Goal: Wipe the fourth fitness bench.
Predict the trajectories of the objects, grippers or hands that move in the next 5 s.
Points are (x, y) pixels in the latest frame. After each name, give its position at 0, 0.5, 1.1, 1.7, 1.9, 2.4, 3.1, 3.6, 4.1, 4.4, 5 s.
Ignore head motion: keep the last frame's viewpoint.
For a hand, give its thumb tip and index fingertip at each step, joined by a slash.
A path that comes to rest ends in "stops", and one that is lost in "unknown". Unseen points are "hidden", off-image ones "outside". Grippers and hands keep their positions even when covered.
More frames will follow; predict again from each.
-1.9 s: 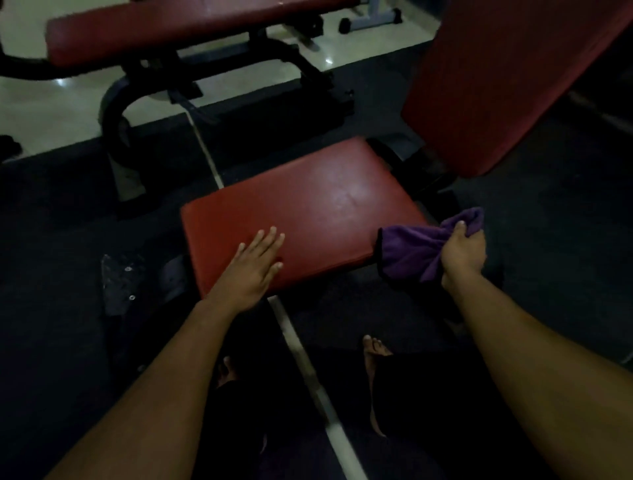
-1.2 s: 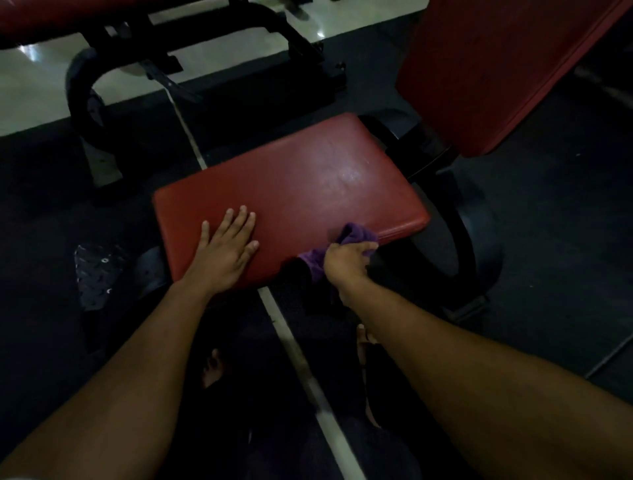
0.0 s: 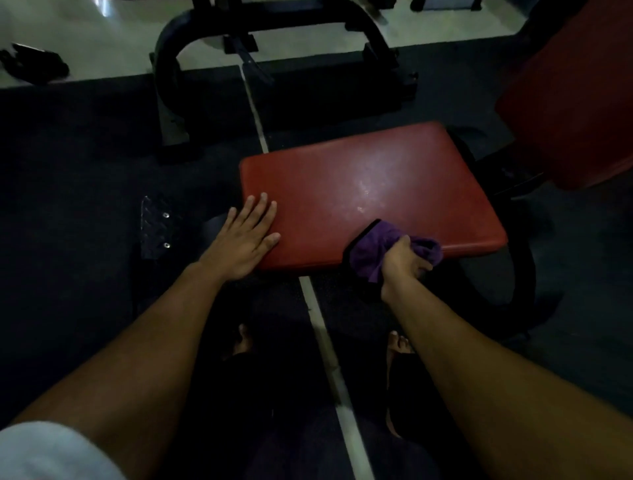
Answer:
purple cleaning cloth: (384, 251) (223, 280) (220, 302) (284, 165) (270, 160) (311, 143) (367, 126) (413, 123) (376, 130) (412, 124) (427, 118)
left hand: (277, 234)/(272, 202) (235, 248)/(223, 224) (236, 250)/(228, 224) (278, 225)/(267, 197) (278, 224)/(268, 195) (302, 208)/(283, 181) (349, 202)/(335, 173) (366, 207)/(364, 179) stops
right hand: (404, 237)/(423, 267) (245, 266)/(275, 281) (234, 276)/(231, 269) (249, 158)/(244, 158) (242, 167)/(246, 167) (274, 142)/(290, 150) (340, 112)/(343, 109) (376, 126)/(379, 130) (332, 133)/(336, 138) (387, 127)/(387, 127) (417, 112)/(419, 112)

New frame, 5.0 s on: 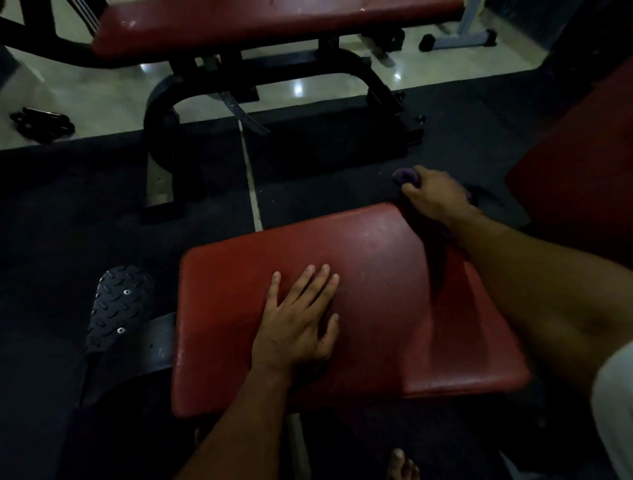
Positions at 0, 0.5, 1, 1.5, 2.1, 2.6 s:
purple cleaning cloth: (420, 190) (457, 233) (486, 317) (452, 232) outside hidden
left hand: (333, 314)/(332, 275) (332, 314)/(331, 274) (333, 314)/(331, 274) (332, 315)/(332, 275) (416, 347)/(382, 281) outside
right hand: (407, 184)/(411, 182) (446, 231)/(441, 208) (482, 309)/(499, 275) (444, 234)/(461, 216) outside unknown

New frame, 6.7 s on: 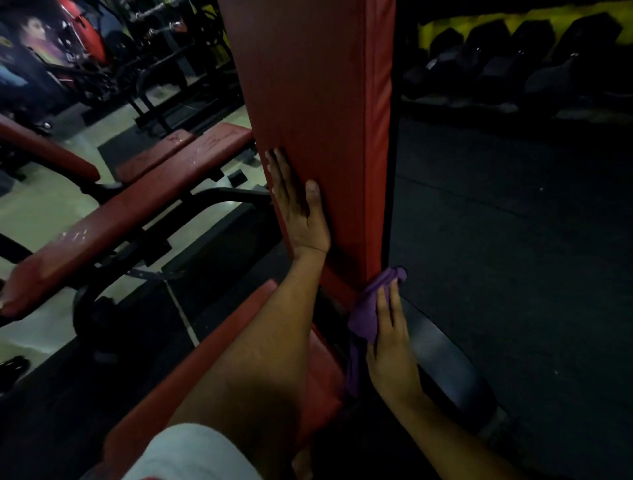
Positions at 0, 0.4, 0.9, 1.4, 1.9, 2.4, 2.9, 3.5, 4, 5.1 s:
purple cleaning cloth: (368, 319) (343, 340) (347, 350) (310, 73) outside (270, 94) (240, 5) (280, 257) (321, 361) (279, 142)
left hand: (308, 175)/(281, 164) (315, 238)/(289, 218) (316, 335)/(287, 320) (326, 337)/(315, 333) (331, 256)/(309, 231) (338, 260)/(309, 238) (342, 261)/(309, 239) (205, 287)/(239, 250) (288, 338)/(278, 322) (328, 267)/(309, 249)
right hand: (364, 335)/(388, 283) (354, 326)/(345, 317) (341, 327)/(322, 286) (286, 138)/(257, 94) (276, 59)/(235, 35) (285, 137)/(254, 135) (231, 35)/(203, 46) (261, 213)/(249, 222) (313, 324)/(295, 330) (290, 186)/(261, 150)

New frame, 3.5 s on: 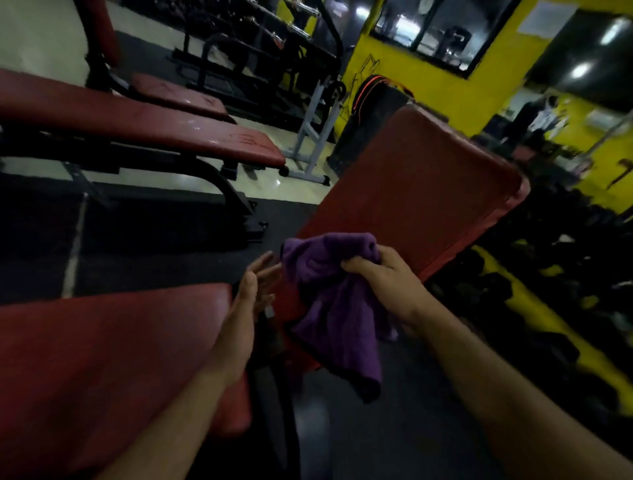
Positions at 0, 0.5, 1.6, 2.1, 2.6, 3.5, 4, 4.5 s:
purple cleaning cloth: (334, 297) (280, 386) (362, 222) (366, 201) (367, 213) (345, 216) (372, 285) (336, 234)
left hand: (265, 275)/(278, 261) (263, 350)/(256, 331) (319, 318)/(303, 292) (320, 319)/(301, 292) (320, 319)/(300, 292) (314, 324)/(292, 300) (315, 329)/(296, 302) (306, 336)/(293, 307)
right hand: (344, 262)/(333, 261) (295, 353)/(284, 349) (349, 252)/(343, 213) (350, 222)/(340, 216) (342, 214)/(338, 211) (317, 226)/(315, 213) (357, 300)/(338, 292) (305, 241)/(304, 237)

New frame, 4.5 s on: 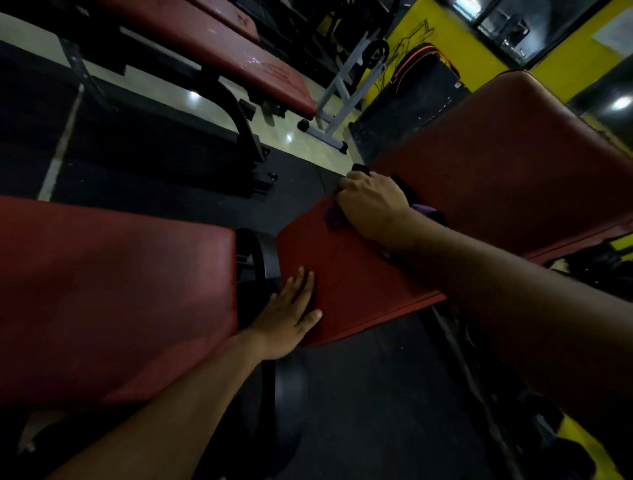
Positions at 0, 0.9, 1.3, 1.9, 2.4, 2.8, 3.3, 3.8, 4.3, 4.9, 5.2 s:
purple cleaning cloth: (381, 208) (349, 251) (319, 231) (365, 282) (371, 298) (342, 328) (288, 237) (302, 305) (289, 237) (332, 399) outside
left hand: (318, 312)/(306, 276) (192, 316)/(184, 283) (192, 314)/(186, 279) (194, 314)/(186, 282) (194, 315)/(185, 283) (197, 312)/(186, 280) (194, 314)/(188, 278) (194, 314)/(188, 279) (194, 315)/(188, 280) (203, 296)/(195, 260) (259, 331)/(255, 280)
right hand: (343, 207)/(341, 202) (304, 265)/(303, 259) (279, 240)/(281, 238) (321, 276)/(320, 250) (338, 303)/(330, 286) (296, 349)/(289, 324) (260, 255)/(259, 235) (283, 357)/(272, 343) (260, 249)/(263, 236) (278, 358)/(288, 348) (458, 404)/(451, 408)

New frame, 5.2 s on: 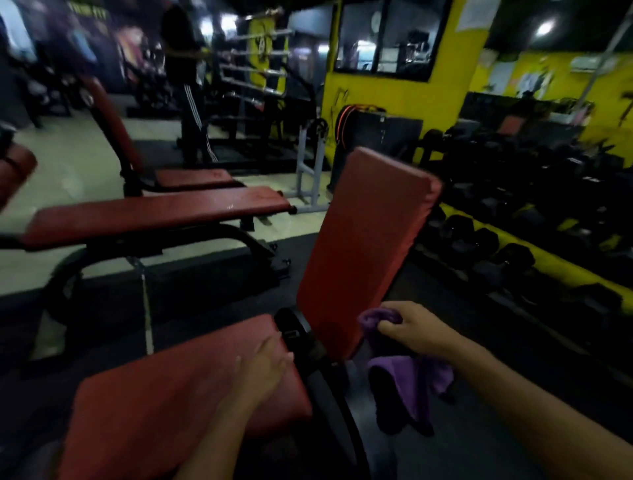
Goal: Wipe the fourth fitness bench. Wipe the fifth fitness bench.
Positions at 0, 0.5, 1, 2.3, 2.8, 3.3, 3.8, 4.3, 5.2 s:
purple cleaning cloth: (404, 371) (431, 328) (577, 263) (443, 148) (375, 137) (351, 151) (336, 209) (348, 186) (303, 282)
left hand: (289, 348)/(279, 326) (347, 256)/(334, 242) (422, 255)/(398, 240) (400, 135)/(360, 142) (375, 145)/(351, 132) (378, 131)/(347, 140) (361, 138)/(340, 160) (356, 132)/(334, 167) (327, 222)/(320, 246)
right hand: (383, 327)/(381, 331) (426, 280)/(426, 271) (608, 244)/(595, 229) (426, 136)/(420, 136) (368, 128)/(355, 131) (349, 147)/(339, 152) (321, 203)/(317, 216) (333, 177)/(326, 200) (295, 282)/(294, 292)

